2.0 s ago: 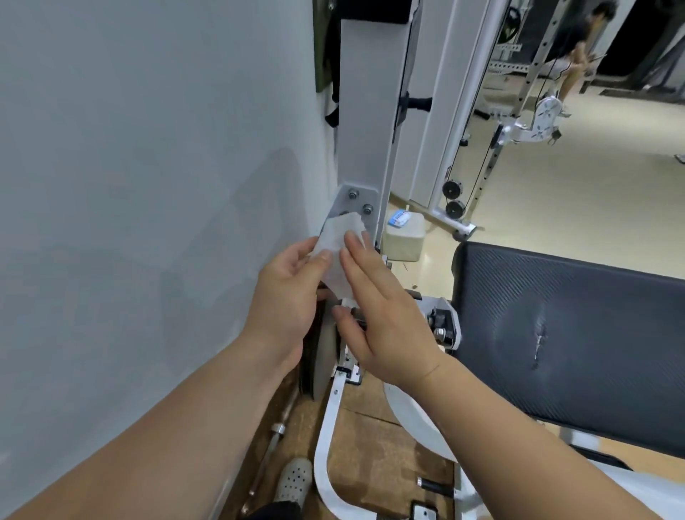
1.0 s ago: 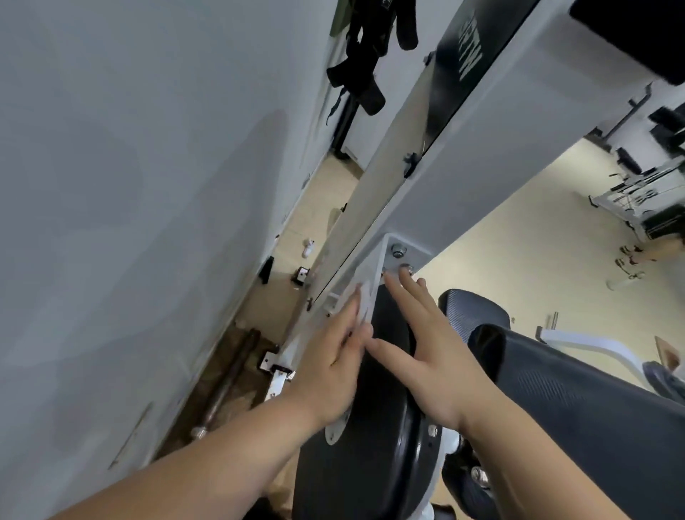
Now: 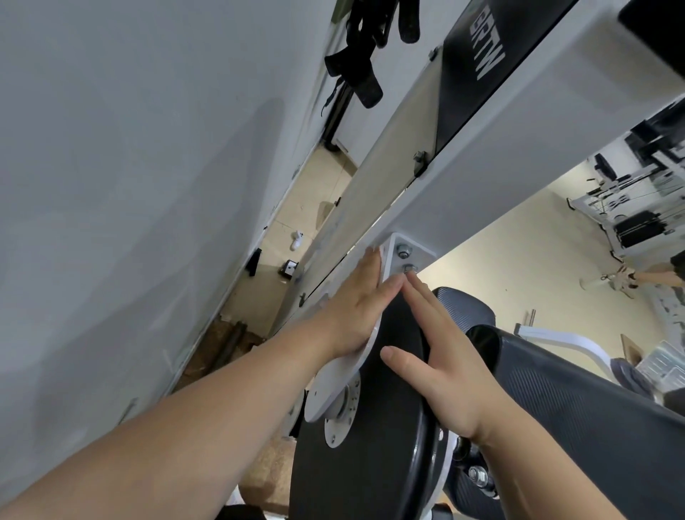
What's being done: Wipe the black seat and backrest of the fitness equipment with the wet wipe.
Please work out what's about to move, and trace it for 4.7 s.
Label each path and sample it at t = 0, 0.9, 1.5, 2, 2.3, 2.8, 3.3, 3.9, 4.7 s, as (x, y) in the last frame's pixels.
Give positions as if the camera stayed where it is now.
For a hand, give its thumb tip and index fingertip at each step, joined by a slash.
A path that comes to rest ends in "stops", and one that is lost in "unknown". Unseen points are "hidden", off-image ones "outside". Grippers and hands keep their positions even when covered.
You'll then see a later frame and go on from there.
white wet wipe: hidden (331, 370) (325, 386) (358, 328) (377, 295) (366, 313) (340, 374) outside (543, 468)
left hand: (401, 274)/(386, 244) (336, 406)/(334, 346) (333, 424)/(329, 363) (394, 259)/(401, 251) (375, 319)/(373, 279) (367, 332)/(367, 296) (344, 416)/(342, 357) outside outside/(557, 446)
right hand: (383, 347)/(399, 272) (382, 360)/(380, 281) (393, 367)/(363, 307) (390, 354)/(397, 267) (391, 353)/(397, 269) (393, 354)/(389, 277) (395, 344)/(398, 285) outside/(542, 485) outside/(569, 492)

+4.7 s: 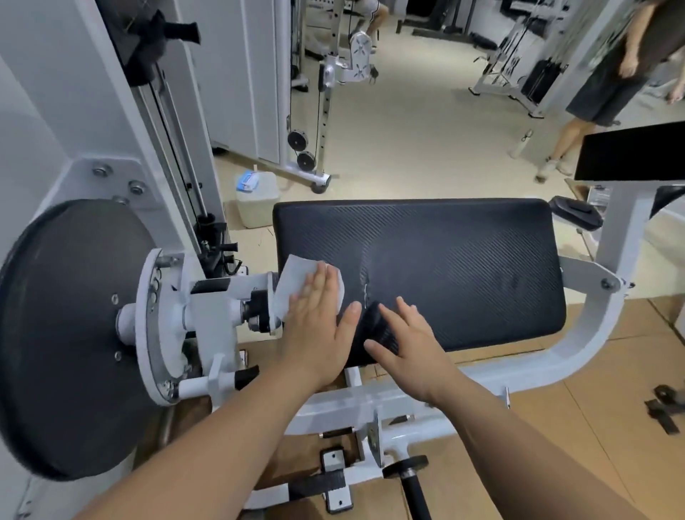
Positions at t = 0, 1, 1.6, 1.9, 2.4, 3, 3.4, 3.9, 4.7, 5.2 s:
white wet wipe: (304, 285) (333, 266) (308, 240) (327, 293) (366, 252) (379, 251) (318, 305) (311, 329) (376, 318) (393, 326)
left hand: (353, 303)/(330, 264) (368, 290)/(352, 257) (346, 249)/(316, 220) (365, 314)/(340, 276) (399, 271)/(379, 239) (403, 274)/(394, 240) (354, 310)/(320, 286) (347, 332)/(309, 312) (418, 341)/(396, 305) (431, 338)/(403, 308)
right hand: (366, 339)/(380, 301) (389, 277)/(399, 235) (391, 278)/(399, 235) (390, 277)/(399, 236) (393, 276)/(406, 234) (397, 274)/(425, 228) (391, 280)/(414, 233) (390, 278)/(413, 233) (403, 263)/(414, 229) (417, 265)/(418, 230)

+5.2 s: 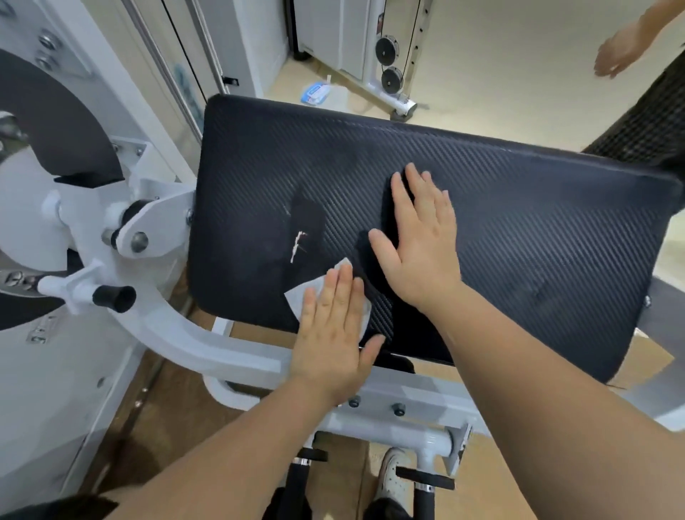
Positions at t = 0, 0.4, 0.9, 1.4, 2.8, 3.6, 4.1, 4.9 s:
white wet wipe: (327, 296) (345, 173) (378, 245) (401, 198) (465, 199) (480, 253) (548, 248) (589, 179)
left hand: (375, 329)/(350, 277) (396, 198)/(367, 148) (414, 281)/(403, 232) (439, 238)/(428, 187) (505, 242)/(496, 182) (511, 298)/(510, 244) (587, 292)/(578, 239) (637, 218)/(627, 159)
right hand: (377, 225)/(402, 174) (440, 225)/(483, 178) (445, 227)/(481, 183) (456, 228)/(480, 185) (545, 263)/(599, 230) (553, 265)/(595, 231) (628, 307)/(641, 273) (665, 315)/(674, 298)

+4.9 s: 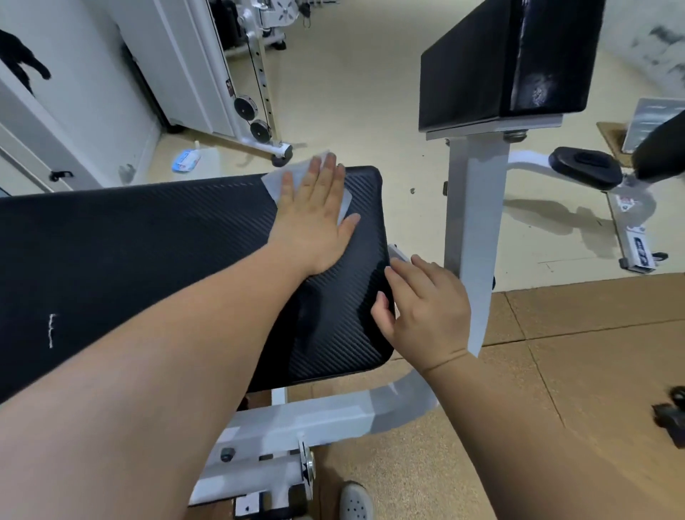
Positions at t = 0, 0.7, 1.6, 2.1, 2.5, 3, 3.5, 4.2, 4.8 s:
white wet wipe: (306, 189) (335, 183) (348, 306) (357, 328) (329, 272) (330, 346) (272, 379) (153, 395) (159, 500)
left hand: (353, 209)/(332, 165) (376, 198)/(364, 155) (391, 333)/(373, 285) (404, 361)/(389, 314) (386, 293)/(349, 250) (378, 363)/(347, 322) (316, 420)/(295, 369) (156, 426)/(173, 366) outside/(145, 500)
right hand: (389, 283)/(394, 266) (386, 287)/(389, 272) (404, 329)/(399, 285) (399, 325)/(399, 287) (407, 327)/(398, 290) (400, 348)/(398, 285) (329, 452)/(321, 386) (176, 414)/(176, 442) (192, 494)/(186, 505)

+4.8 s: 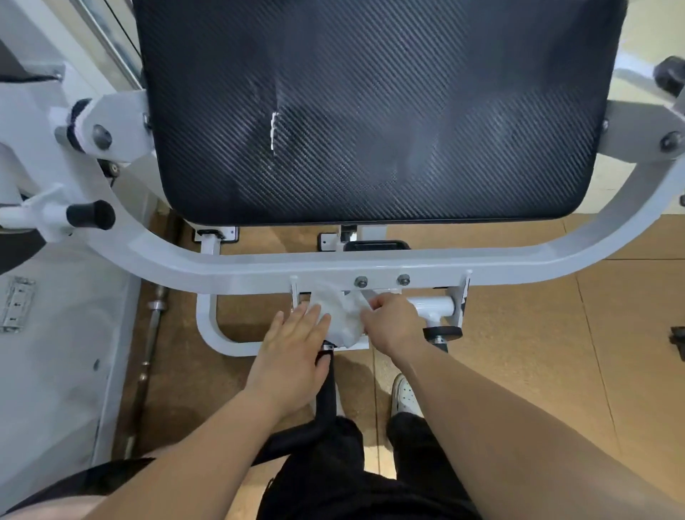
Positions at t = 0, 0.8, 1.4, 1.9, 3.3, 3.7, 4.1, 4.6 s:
white wet wipe: (340, 312) (373, 309) (361, 309) (371, 310) (431, 317) (446, 376) (457, 384) (436, 363)
left hand: (328, 351)/(325, 312) (319, 379)/(311, 326) (318, 372)/(306, 335) (339, 372)/(327, 322) (418, 386)/(396, 329) (415, 420)/(413, 371) (428, 425)/(424, 374) (419, 423)/(407, 382)
right hand: (369, 311)/(366, 318) (336, 351)/(360, 296) (320, 354)/(341, 304) (353, 356)/(359, 298) (432, 342)/(436, 311) (445, 458)/(438, 384) (452, 473)/(438, 392) (429, 423)/(420, 361)

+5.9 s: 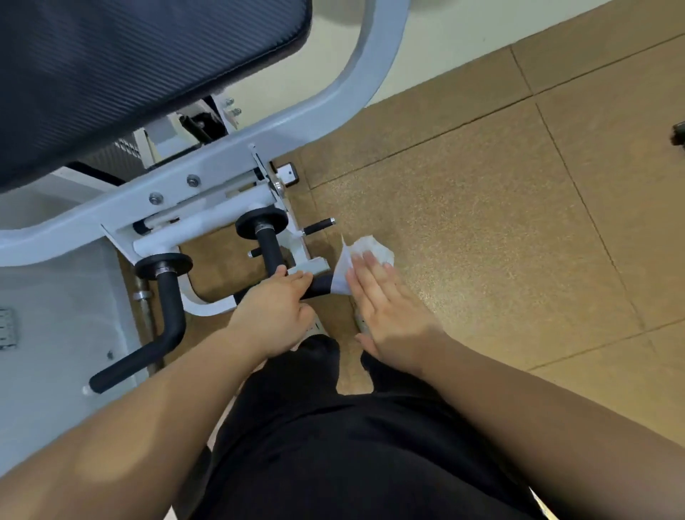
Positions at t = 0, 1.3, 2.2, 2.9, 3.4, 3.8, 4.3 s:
white wet wipe: (362, 263) (303, 269) (321, 271) (174, 288) (107, 357) (135, 341) (148, 322)
left hand: (303, 302)/(308, 276) (275, 309)/(272, 271) (263, 315)/(268, 278) (99, 396)/(104, 360) (85, 434)/(85, 382) (90, 430)/(81, 381) (95, 417)/(81, 366)
right hand: (356, 328)/(356, 265) (303, 323)/(279, 284) (306, 314)/(292, 266) (197, 321)/(173, 301) (98, 450)/(90, 377) (129, 414)/(125, 341) (145, 388)/(149, 316)

